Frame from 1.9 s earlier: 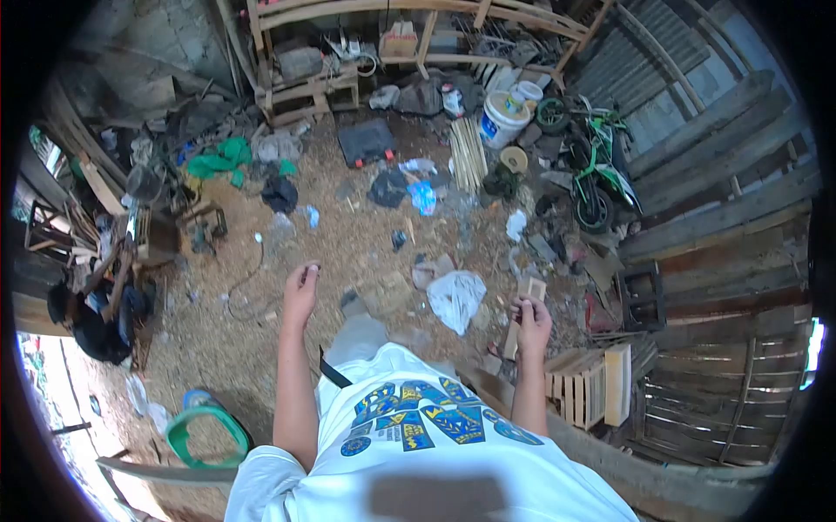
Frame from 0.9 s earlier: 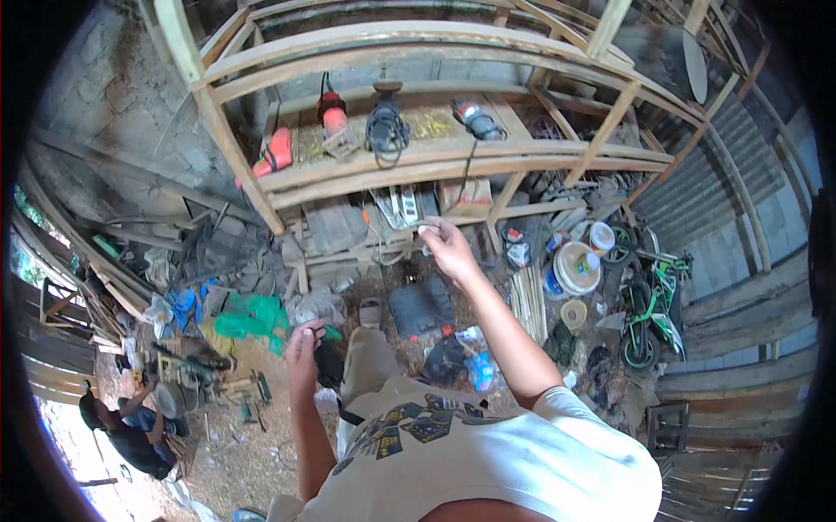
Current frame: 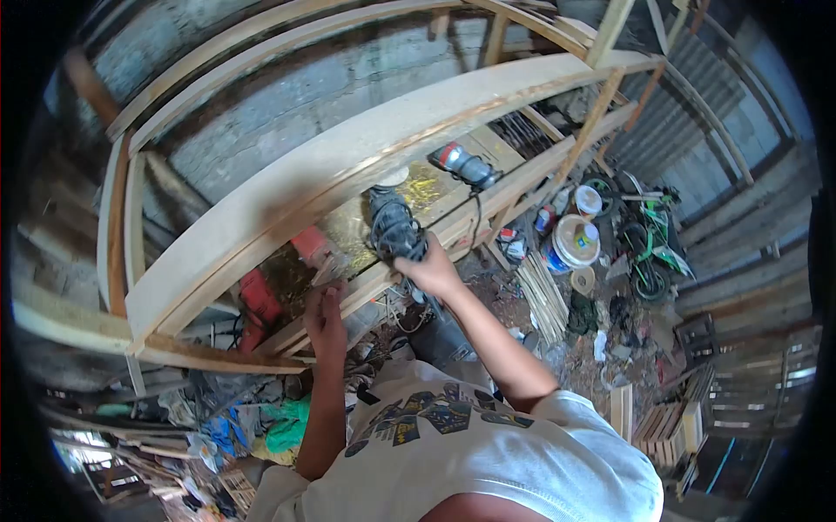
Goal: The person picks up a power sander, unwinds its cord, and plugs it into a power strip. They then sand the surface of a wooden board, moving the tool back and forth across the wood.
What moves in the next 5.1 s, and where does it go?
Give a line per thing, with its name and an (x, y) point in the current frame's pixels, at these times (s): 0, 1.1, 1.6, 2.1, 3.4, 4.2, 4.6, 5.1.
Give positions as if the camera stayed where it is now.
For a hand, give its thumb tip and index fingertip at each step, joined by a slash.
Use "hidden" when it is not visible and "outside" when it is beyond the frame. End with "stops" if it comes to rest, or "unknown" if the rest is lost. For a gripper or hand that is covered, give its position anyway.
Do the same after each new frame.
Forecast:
black corded power sander: (395, 224) outside outside outside hidden hidden hidden hidden
left hand: (332, 292)/(340, 286) (640, 517)/(644, 507) outside outside unknown
right hand: (394, 261)/(413, 237) outside outside outside unknown

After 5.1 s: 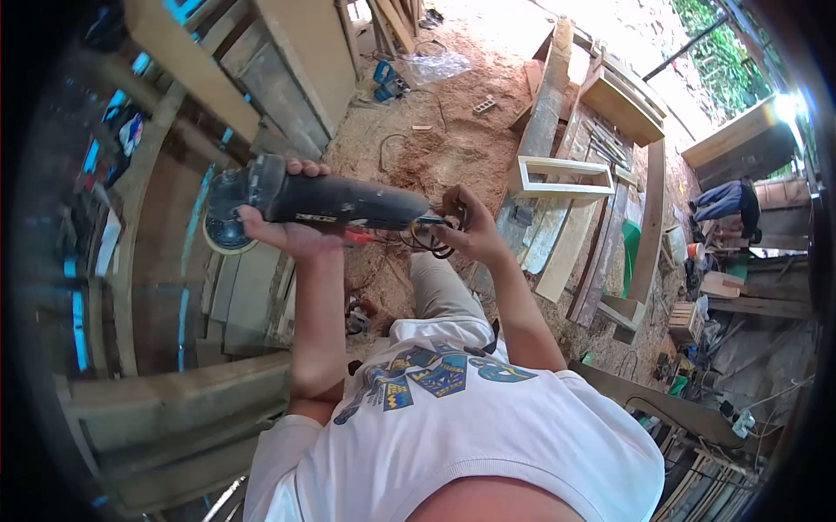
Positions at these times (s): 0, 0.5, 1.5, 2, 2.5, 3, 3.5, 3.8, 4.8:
black corded power sander: (316, 202) (348, 29) outside (543, 9) (560, 65) (578, 112) (572, 134) (566, 129) (566, 129)
left hand: (234, 215)/(277, 160) (291, 17)/(323, 8) outside (545, 2)/(549, 11) (539, 50)/(541, 64) (478, 68)/(479, 69) (535, 45)/(535, 45) (549, 49)/(551, 49) (535, 29)/(535, 29)
right hand: (431, 234)/(438, 211) (479, 106)/(478, 88) (482, 6)/(480, 14) (539, 11)/(538, 18) (548, 54)/(552, 65) (571, 103)/(568, 109) (569, 128)/(563, 131) (560, 69)/(564, 75) (545, 38)/(557, 41)

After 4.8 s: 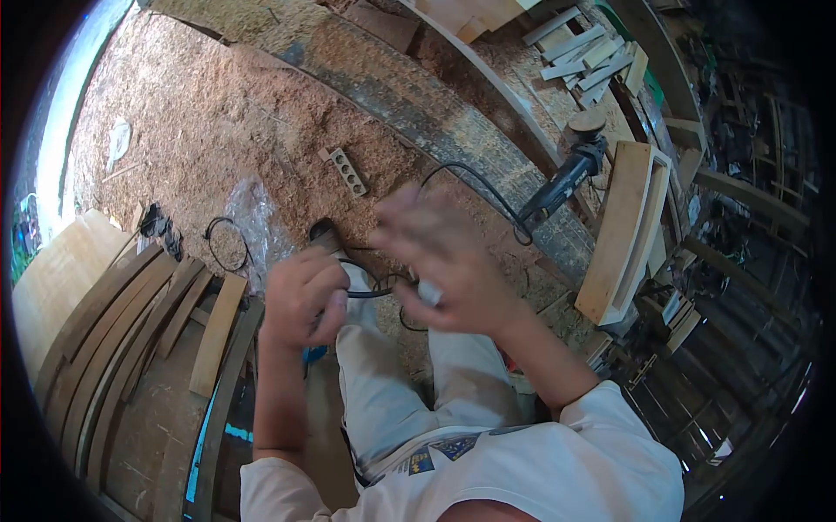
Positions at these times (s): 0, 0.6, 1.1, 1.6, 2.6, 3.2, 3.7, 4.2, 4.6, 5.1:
left hand: (345, 292)/(339, 290) (296, 225)/(296, 237) (275, 308)/(278, 298) (242, 335)/(250, 336) (302, 248)/(305, 244) (292, 226)/(298, 225) (283, 216)/(290, 216) (281, 209)/(289, 208) (265, 217)/(273, 215) (258, 216)/(268, 212)
right hand: (407, 268)/(412, 203) (550, 268)/(528, 310) (300, 204)/(297, 241) (368, 152)/(363, 158) (343, 160)/(353, 161) (334, 164)/(344, 166) stops

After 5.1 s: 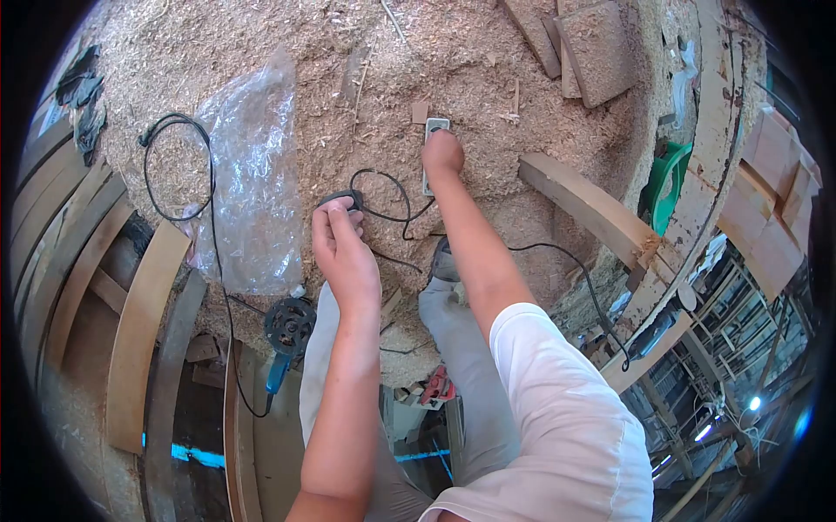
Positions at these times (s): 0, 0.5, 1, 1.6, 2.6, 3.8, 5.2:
left hand: (333, 205)/(350, 200) (331, 207)/(349, 201) (338, 192)/(361, 188) (327, 189)/(349, 183) (355, 178)/(376, 174) (481, 336)/(472, 313) (645, 389)/(660, 368)
right hand: (428, 135)/(435, 143) (442, 145)/(447, 136) (438, 144)/(442, 137) (439, 143)/(439, 143) (441, 141)/(443, 138) (656, 390)/(655, 381) (668, 339)/(661, 336)

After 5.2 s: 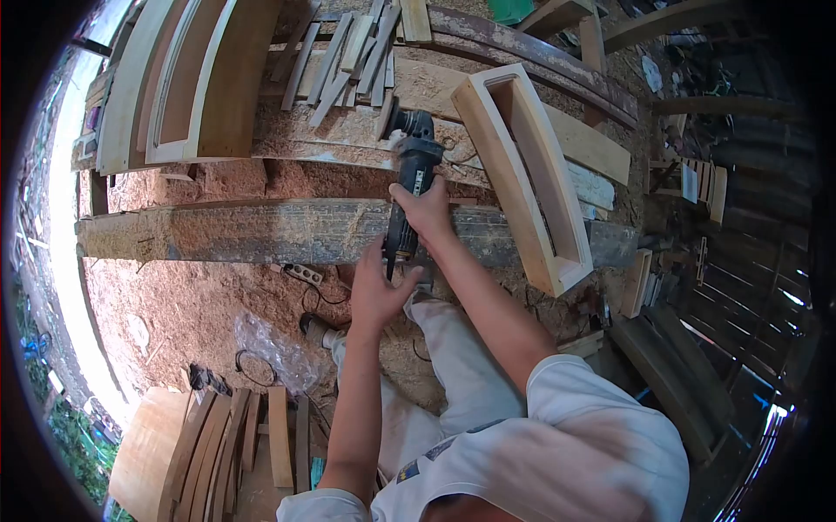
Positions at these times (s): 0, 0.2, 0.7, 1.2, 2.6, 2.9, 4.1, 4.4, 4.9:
black corded power sander: (413, 180) (426, 177) (457, 205) (467, 210) (588, 273) (597, 272) (579, 279) (594, 278) (569, 281)
long narrow wooden box with yellowish board side: (525, 176) (525, 176) (525, 176) (525, 176) (522, 163) (514, 175) (476, 201) (467, 216) (456, 228)
left hand: (413, 268)/(383, 238) (433, 266)/(402, 241) (456, 300)/(443, 275) (461, 298)/(449, 283) (549, 208)/(519, 189) (534, 211)/(515, 201) (481, 191)/(474, 186) (449, 211)/(456, 198) (450, 242)/(454, 222)
right hand: (394, 186)/(410, 183) (413, 191)/(404, 186) (466, 203)/(439, 204) (463, 218)/(456, 210) (570, 293)/(578, 274) (580, 294)/(586, 277) (564, 313)/(568, 289) (572, 311)/(579, 286) (552, 316)/(561, 288)

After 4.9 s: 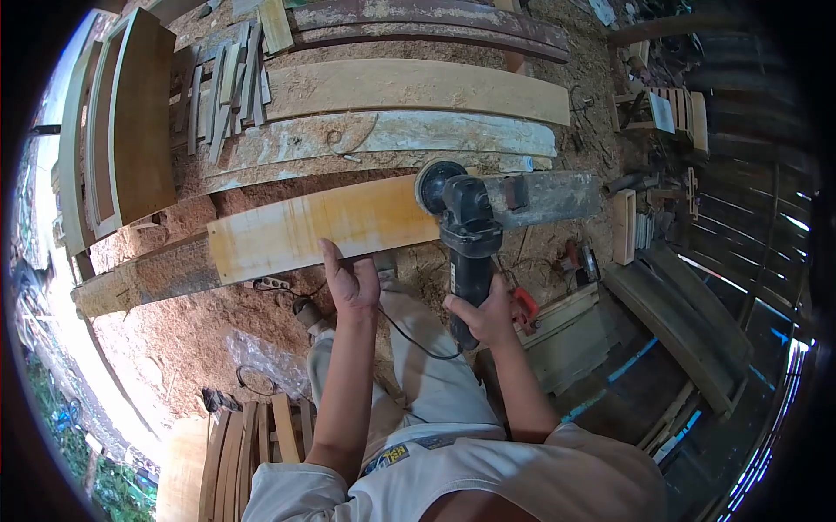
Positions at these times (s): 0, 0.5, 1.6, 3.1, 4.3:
black corded power sander: (470, 254) (466, 259) (442, 271) (433, 272) (394, 329)
long narrow wooden box with yellowish board side: (342, 222) (343, 234) (338, 245) (353, 228) (317, 289)
left hand: (320, 242)/(331, 219) (332, 254)/(340, 247) (351, 265)/(332, 203) (334, 201)/(326, 199) (370, 398)/(372, 381)
right hand: (448, 299)/(462, 263) (444, 302)/(457, 272) (426, 319)/(440, 295) (414, 305)/(425, 310) (372, 355)/(368, 351)

